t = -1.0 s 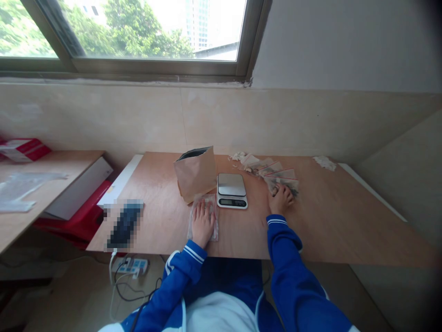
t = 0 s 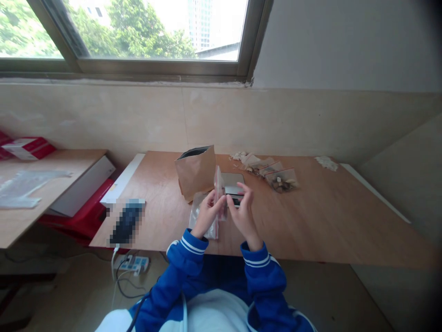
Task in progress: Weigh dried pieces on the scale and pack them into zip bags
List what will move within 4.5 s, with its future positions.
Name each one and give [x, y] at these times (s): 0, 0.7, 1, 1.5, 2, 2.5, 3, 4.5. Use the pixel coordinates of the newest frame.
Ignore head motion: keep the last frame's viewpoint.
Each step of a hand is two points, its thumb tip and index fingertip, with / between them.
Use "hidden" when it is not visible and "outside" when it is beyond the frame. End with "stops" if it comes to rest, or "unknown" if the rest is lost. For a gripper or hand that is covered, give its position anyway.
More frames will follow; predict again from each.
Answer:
clear zip bag of dried pieces: [220, 194] [203, 193] [208, 196] [233, 198] [212, 204] [208, 205] [208, 206] [200, 204]
left hand: [225, 197]/[223, 200] [215, 197]/[221, 203] [219, 197]/[220, 206] [213, 199]/[211, 212] [204, 195]/[218, 197] [198, 198]/[209, 195] [205, 201]/[208, 196] [200, 199]/[204, 196]
right hand: [231, 195]/[237, 185] [217, 200]/[214, 197] [221, 199]/[217, 200] [255, 194]/[254, 198] [234, 199]/[235, 199] [213, 203]/[210, 202] [205, 209]/[208, 197] [191, 151]/[189, 151]

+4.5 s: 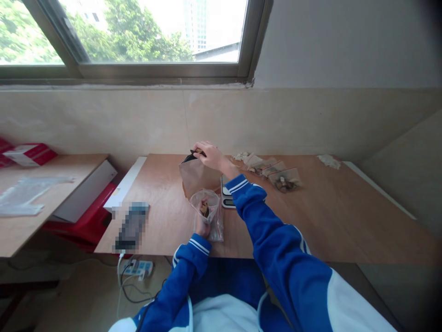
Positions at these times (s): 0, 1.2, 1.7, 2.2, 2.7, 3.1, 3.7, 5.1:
left hand: [204, 201]/[208, 198] [162, 224]/[157, 215] [122, 244]/[119, 237] [115, 234]/[118, 234] [122, 242]/[118, 235] [120, 235]/[118, 233] [122, 242]/[119, 233] [125, 234]/[125, 222]
right hand: [195, 154]/[193, 154] [205, 207]/[205, 207] stops

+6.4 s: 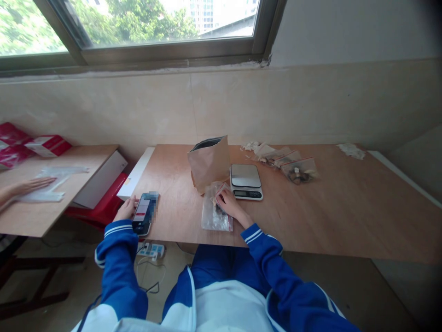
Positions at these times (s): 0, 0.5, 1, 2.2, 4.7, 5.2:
left hand: [139, 197]/[140, 201] [140, 194]/[140, 196] [205, 191]/[215, 188] [214, 189]/[219, 188] [206, 190]/[218, 189] [207, 190]/[216, 190]
right hand: [218, 196]/[217, 198] [218, 196]/[215, 188] [214, 197]/[211, 182] [218, 203]/[218, 200] unknown

